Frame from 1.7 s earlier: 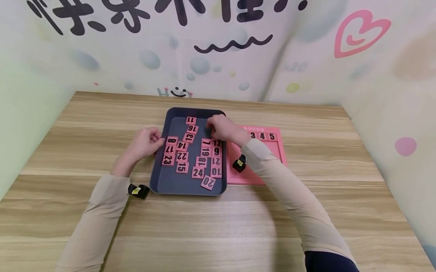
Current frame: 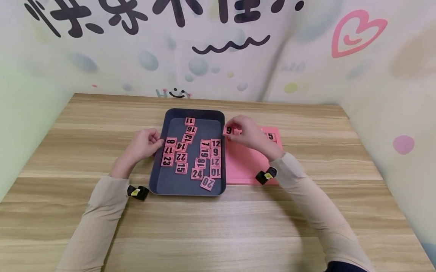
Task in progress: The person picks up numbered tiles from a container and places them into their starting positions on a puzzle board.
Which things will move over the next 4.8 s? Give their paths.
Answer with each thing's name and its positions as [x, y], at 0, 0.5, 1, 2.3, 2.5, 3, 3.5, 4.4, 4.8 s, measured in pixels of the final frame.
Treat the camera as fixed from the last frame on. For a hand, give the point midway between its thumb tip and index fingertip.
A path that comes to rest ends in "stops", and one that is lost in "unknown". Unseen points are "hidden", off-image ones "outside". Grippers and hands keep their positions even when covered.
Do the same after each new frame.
pink number 6 tile: [229, 131] [238, 146] [239, 150] [233, 147] [233, 143] [233, 143] hidden hidden hidden
right hand: [226, 132] [235, 147] [236, 152] [236, 152] [235, 150] [234, 145] [207, 137] [202, 142] [202, 141]

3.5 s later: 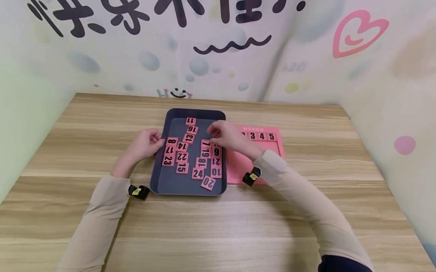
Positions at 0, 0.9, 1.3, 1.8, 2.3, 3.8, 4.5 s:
pink number 7 tile: [206, 144] [206, 142] [206, 142] [210, 138] [238, 145] [245, 146] [244, 143]
right hand: [208, 137] [203, 142] [203, 141] [208, 138] [237, 144] [248, 148] [242, 143]

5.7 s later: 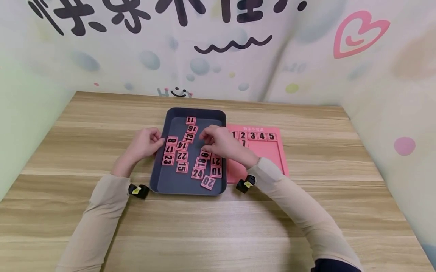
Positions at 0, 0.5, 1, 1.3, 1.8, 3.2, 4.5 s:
pink number 8 tile: [172, 141] [172, 141] [172, 141] [172, 141] [170, 141] [172, 138] [199, 131]
right hand: [201, 144] [195, 145] [183, 138] [175, 137] [170, 136] [171, 137] [197, 133]

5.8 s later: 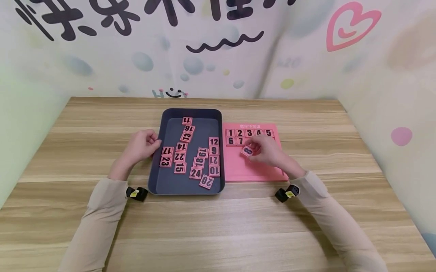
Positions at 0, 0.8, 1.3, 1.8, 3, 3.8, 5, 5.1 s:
pink number 8 tile: [248, 151] [254, 154] [253, 147] [251, 142] stops
pink number 9 tile: [214, 150] [214, 150] [214, 150] [214, 150] [214, 150] [205, 149] [199, 146] [198, 146]
right hand: [246, 152] [254, 155] [256, 150] [254, 146] [213, 141] [199, 146] stops

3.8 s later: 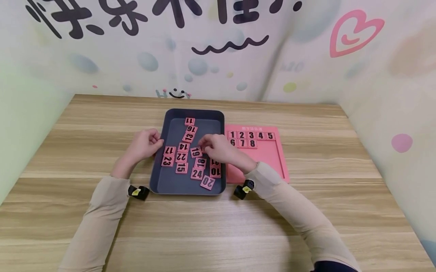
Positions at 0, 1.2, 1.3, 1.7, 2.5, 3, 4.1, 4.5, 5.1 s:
pink number 9 tile: [207, 150] [201, 146] [200, 147] [196, 146] [197, 146] [210, 138] [264, 145] stops
right hand: [201, 146] [200, 144] [199, 144] [195, 144] [197, 146] [210, 139] [265, 146] [264, 145] [256, 141]

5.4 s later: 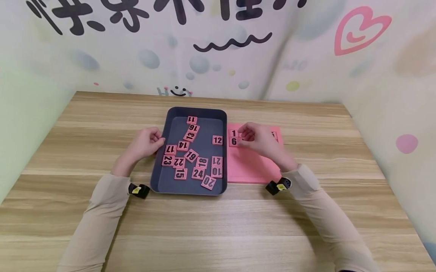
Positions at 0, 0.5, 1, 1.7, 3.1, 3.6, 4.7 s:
pink number 10 tile: [217, 172] [217, 172] [217, 172] [215, 173] [204, 148] [204, 148] [238, 145]
right hand: [238, 139] [214, 144] [207, 153] [207, 165] [201, 147] [202, 148] [240, 147]

